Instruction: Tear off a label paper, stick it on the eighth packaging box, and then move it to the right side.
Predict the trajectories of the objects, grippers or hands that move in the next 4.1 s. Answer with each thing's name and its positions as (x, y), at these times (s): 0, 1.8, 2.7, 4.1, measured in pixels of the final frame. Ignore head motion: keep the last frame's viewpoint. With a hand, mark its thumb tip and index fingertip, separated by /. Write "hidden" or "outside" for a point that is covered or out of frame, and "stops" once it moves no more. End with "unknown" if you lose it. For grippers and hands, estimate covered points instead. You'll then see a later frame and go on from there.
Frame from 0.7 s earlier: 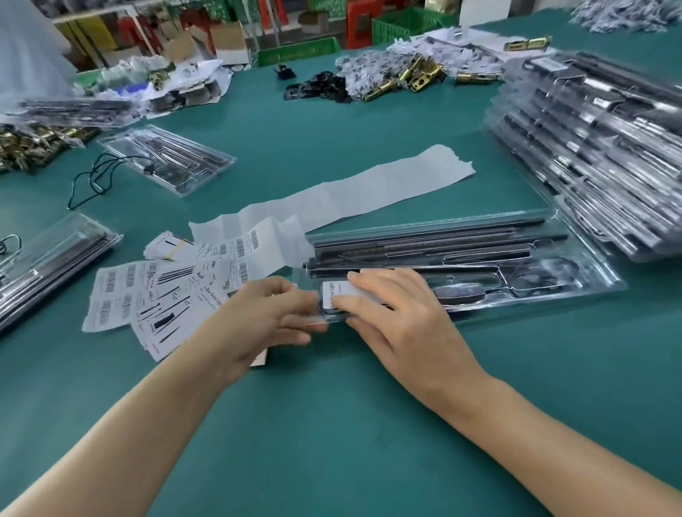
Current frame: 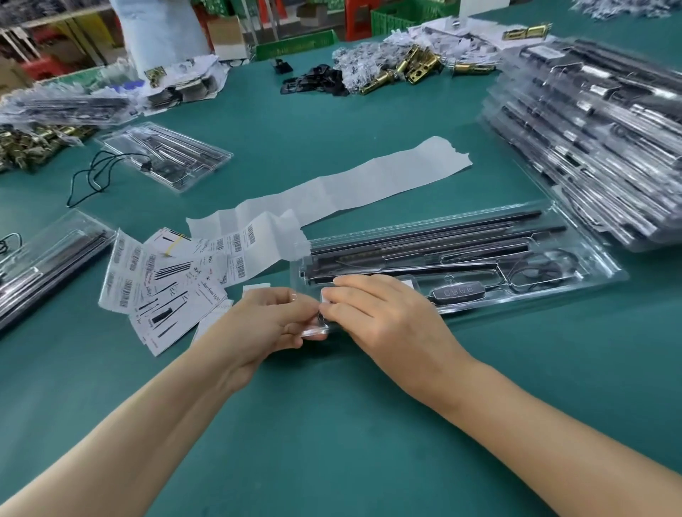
clear blister package with black rods and cable: (458, 264) (481, 237) (447, 301) (447, 301)
long white barcode label backing strip: (283, 222) (282, 223) (261, 231) (260, 225)
left hand: (321, 307)/(319, 313) (270, 244)/(257, 221) (244, 228)/(249, 204) (254, 239)/(246, 233)
right hand: (347, 308)/(331, 303) (600, 145)/(602, 160) (241, 224)/(281, 216) (262, 239)/(262, 212)

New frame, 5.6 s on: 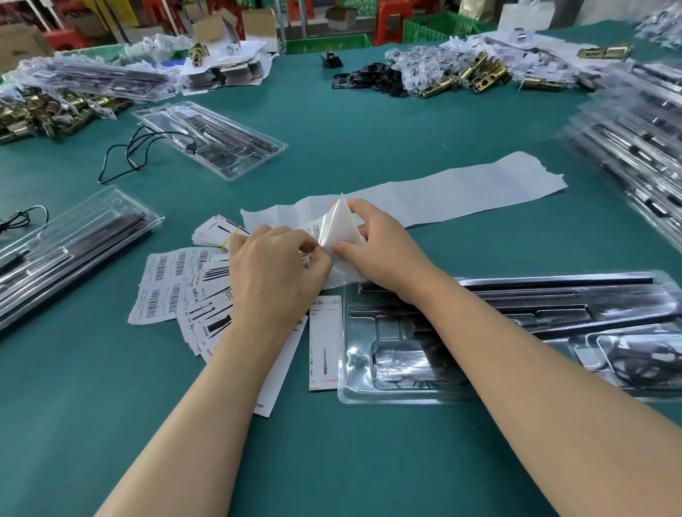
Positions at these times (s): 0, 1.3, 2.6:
long white barcode label backing strip: (336, 226) (372, 244) (372, 244)
small white barcode sticker: (317, 232) (373, 349) (425, 362)
left hand: (318, 245)/(313, 255) (389, 306)/(381, 260) (402, 351)/(396, 369)
right hand: (336, 245)/(332, 209) (378, 316)/(383, 332) (441, 349)/(462, 374)

